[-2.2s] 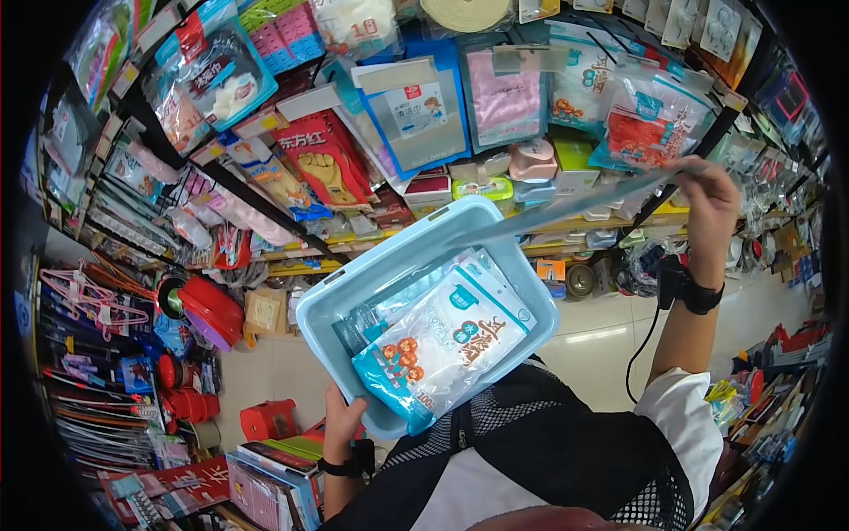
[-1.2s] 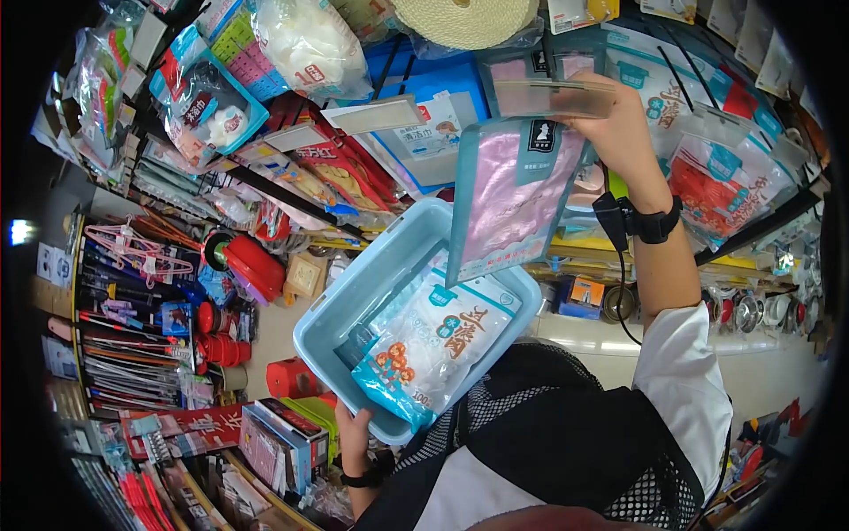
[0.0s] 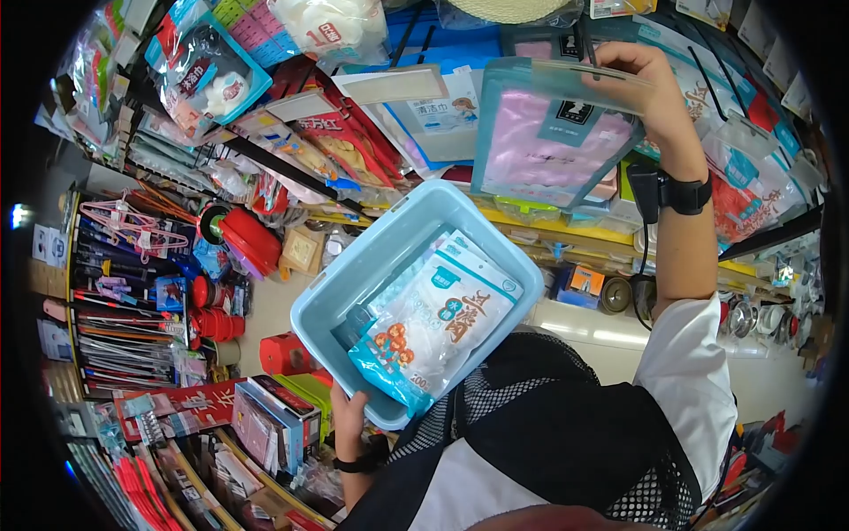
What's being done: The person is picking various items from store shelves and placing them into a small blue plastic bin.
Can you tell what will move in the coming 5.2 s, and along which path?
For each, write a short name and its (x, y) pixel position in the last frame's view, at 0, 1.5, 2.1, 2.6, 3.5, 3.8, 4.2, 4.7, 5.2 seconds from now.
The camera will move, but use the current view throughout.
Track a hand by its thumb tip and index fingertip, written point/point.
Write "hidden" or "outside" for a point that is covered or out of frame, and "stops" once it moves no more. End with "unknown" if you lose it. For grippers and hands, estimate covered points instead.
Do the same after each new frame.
light blue plastic bin: (417, 304) (374, 370) (391, 382) (443, 349) (517, 318) (525, 320) (529, 321) (534, 330) (521, 336)
pink gloves in teal-edged packet: (550, 134) (559, 105) stops
white and teal sink filter bag packet: (434, 325) (408, 376) (406, 396) (628, 337) (681, 177) (689, 163) (680, 130) (693, 163) (693, 163)
left hand: (363, 392)/(359, 371) (333, 429)/(329, 409) (333, 417)/(336, 394) (369, 405)/(372, 380) (457, 415)/(449, 389) (468, 416)/(460, 392) (473, 418)/(464, 395) (479, 422)/(465, 394) (464, 425)/(454, 399)
right hand: (587, 79)/(586, 71) (435, 372)/(434, 334) (432, 431)/(429, 415) (712, 373)/(725, 358) (739, 133)/(735, 125) (733, 121)/(732, 115) (711, 70)/(724, 63) (617, 283)/(616, 265) (574, 304)/(573, 272)

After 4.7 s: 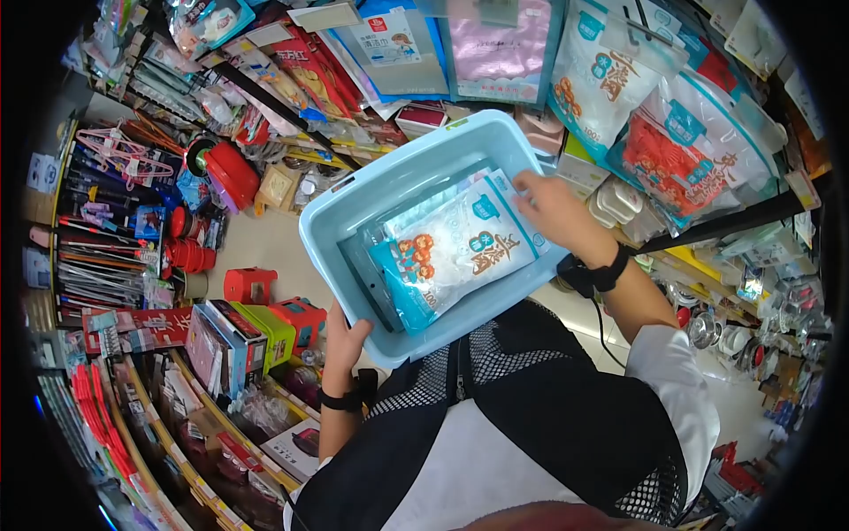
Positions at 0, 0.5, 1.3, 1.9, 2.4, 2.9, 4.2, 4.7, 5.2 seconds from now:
light blue plastic bin: (435, 239) (422, 243) (385, 253) (390, 233) (406, 232) (423, 233) (352, 303) (323, 348) (367, 348)
white and teal sink filter bag packet: (460, 248) (429, 253) (449, 196) (583, 153) (568, 69) (580, 99) (595, 80) stops
aqua gloves in teal-edged packet: hidden hidden (415, 249) (415, 249) (415, 249) (415, 249) (415, 249) (410, 295) (452, 306)
left hand: (366, 321)/(360, 293) (353, 323)/(350, 297) (308, 298)/(314, 272) (311, 294)/(314, 270) (337, 314)/(334, 292) (354, 322)/(351, 299) (303, 363)/(300, 335) (288, 386)/(282, 356) (306, 368)/(312, 342)
right hand: (521, 198)/(522, 182) (484, 225)/(490, 196) (454, 208)/(458, 186) (622, 128)/(627, 118) (639, 46)/(634, 34) (635, 37)/(627, 23) (383, 306)/(368, 279) (302, 342)/(294, 342) (343, 349)/(337, 346)

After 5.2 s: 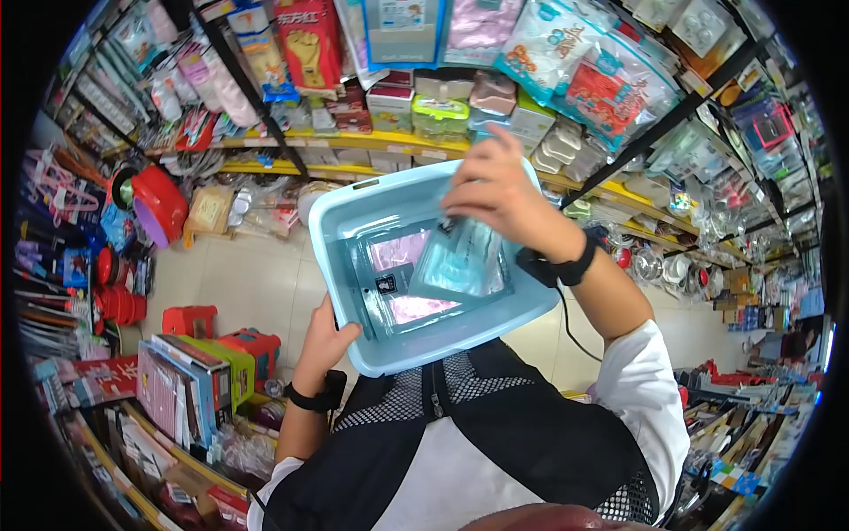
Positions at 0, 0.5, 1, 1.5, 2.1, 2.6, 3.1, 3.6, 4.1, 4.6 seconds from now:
light blue plastic bin: (432, 265) (494, 220) (509, 180) (508, 174) (494, 182) (433, 188) (355, 164) (387, 132) (426, 130) (419, 146)
aqua gloves in teal-edged packet: (460, 250) (593, 100) (592, 124) (584, 136) (558, 111) (510, 111) (474, 28) (468, 30) (470, 17) (482, 24)
left hand: (354, 323)/(352, 289) (418, 273)/(411, 239) (458, 251)/(444, 226) (464, 240)/(447, 216) (466, 261)/(442, 240) (404, 274)/(383, 255) (296, 236)/(290, 216) (334, 192)/(329, 179) (384, 190)/(373, 178) (374, 209)/(360, 186)
right hand: (457, 217)/(455, 208) (702, 110)/(700, 101) (661, 104)/(665, 101) (639, 112)/(637, 109) (615, 91)/(614, 90) (544, 65)/(544, 62) outside outside outside (459, 121)/(448, 114)

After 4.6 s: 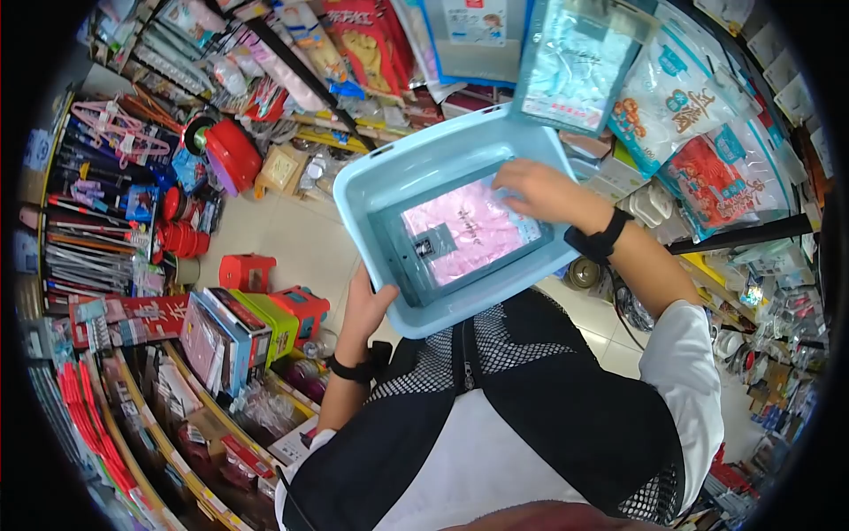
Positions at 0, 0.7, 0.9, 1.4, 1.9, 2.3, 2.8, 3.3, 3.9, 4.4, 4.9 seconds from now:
light blue plastic bin: (459, 220) (402, 280) (406, 276) (434, 274) (442, 238) (472, 229) (482, 235) (485, 236) (491, 235) (444, 248) (441, 242)
pink gloves in teal-edged packet: (462, 231) (405, 279) (396, 282) (447, 207) (564, 81) (559, 72) (567, 51) (560, 66) (588, 59) stops
pink gloves in teal-edged packet: hidden hidden hidden (454, 251) (454, 251) (454, 251) (454, 251) (454, 251) (454, 251) (454, 251) (458, 233)
left hand: (392, 288)/(387, 253) (332, 319)/(335, 283) (330, 308)/(336, 276) (347, 293)/(357, 262) (358, 286)/(365, 261) (398, 289)/(398, 260) (422, 305)/(413, 279) (422, 306)/(414, 281) (421, 304)/(407, 272) (381, 315)/(370, 273) (360, 284)/(363, 247)
right hand: (510, 201)/(500, 189) (362, 280)/(360, 280) (366, 285)/(362, 284) (515, 180)/(513, 170) (601, 49)/(599, 48) (614, 31)/(609, 24) (619, 16)/(617, 14) outside (527, 145)/(520, 124) (405, 260)/(376, 253) (401, 266)/(374, 246)

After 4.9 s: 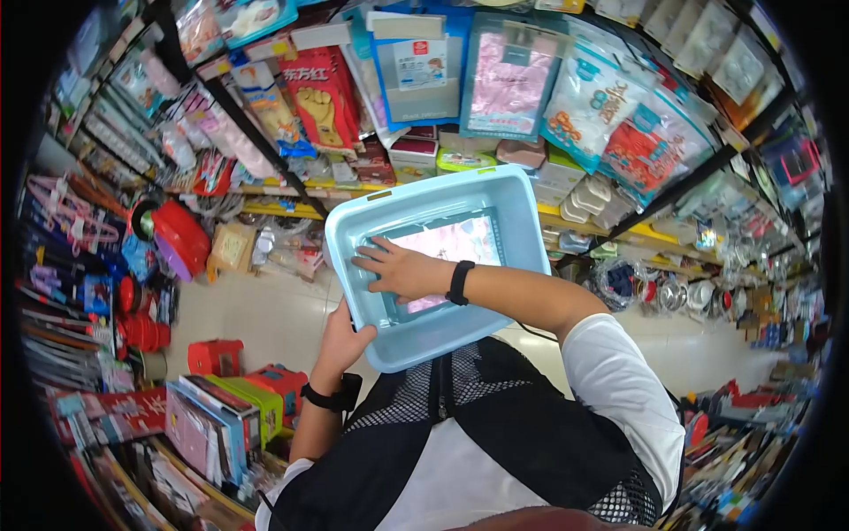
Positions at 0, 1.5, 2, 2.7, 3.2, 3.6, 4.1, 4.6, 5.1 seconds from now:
light blue plastic bin: (438, 265) (485, 225) (479, 243) (487, 254) (481, 258) (465, 272) (413, 277) (386, 289) (448, 296)
pink gloves in teal-edged packet: (438, 265) (484, 218) (490, 89) (507, 99) (516, 85) (511, 72) stops
left hand: (371, 325)/(363, 289) (430, 284)/(421, 257) (439, 316)/(427, 295) (458, 329)/(441, 312) (455, 338)/(437, 322) (440, 355)/(421, 338) (368, 346)/(358, 324) (316, 330)/(323, 303) (365, 315)/(373, 286)
right hand: (401, 302)/(371, 289) (511, 171)/(510, 165) (543, 57)/(538, 51) (547, 39)/(539, 36) (550, 22)/(542, 11) (548, 46)/(555, 19) (496, 243)/(499, 220) (481, 307)/(482, 285) (526, 344)/(533, 321)

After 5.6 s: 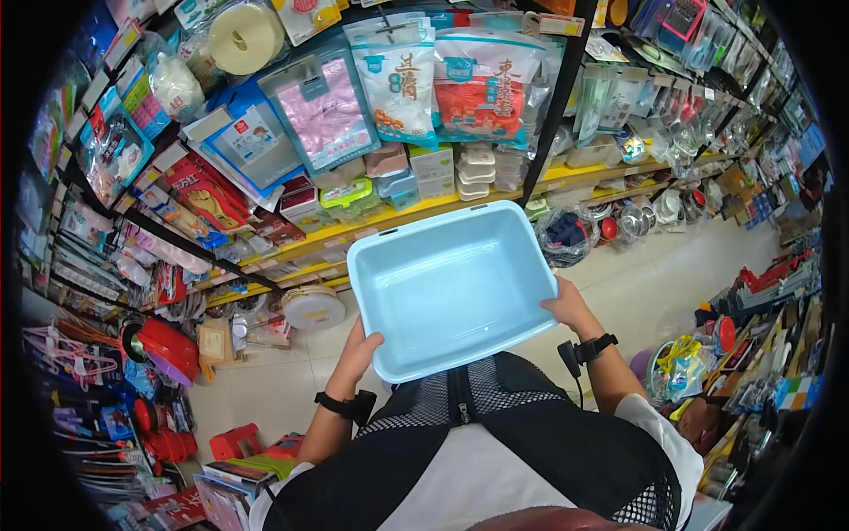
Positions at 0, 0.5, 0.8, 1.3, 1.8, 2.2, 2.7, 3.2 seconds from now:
light blue plastic bin: (452, 291) (491, 281) (485, 256) (468, 225) (502, 208) (535, 199) (573, 198) (635, 220)
left hand: (380, 339)/(376, 305) (422, 325)/(414, 293) (414, 293)/(408, 261) (400, 254)/(396, 233) (442, 241)/(432, 222) (504, 229)/(480, 217) (533, 239)/(514, 215) (595, 219)/(587, 202)
right hand: (543, 305)/(540, 282) (572, 296)/(567, 276) (568, 277)/(563, 258) (551, 245)/(547, 226) (578, 220)/(573, 205) (600, 205)/(592, 192) (633, 214)/(627, 203) (679, 264)/(676, 254)

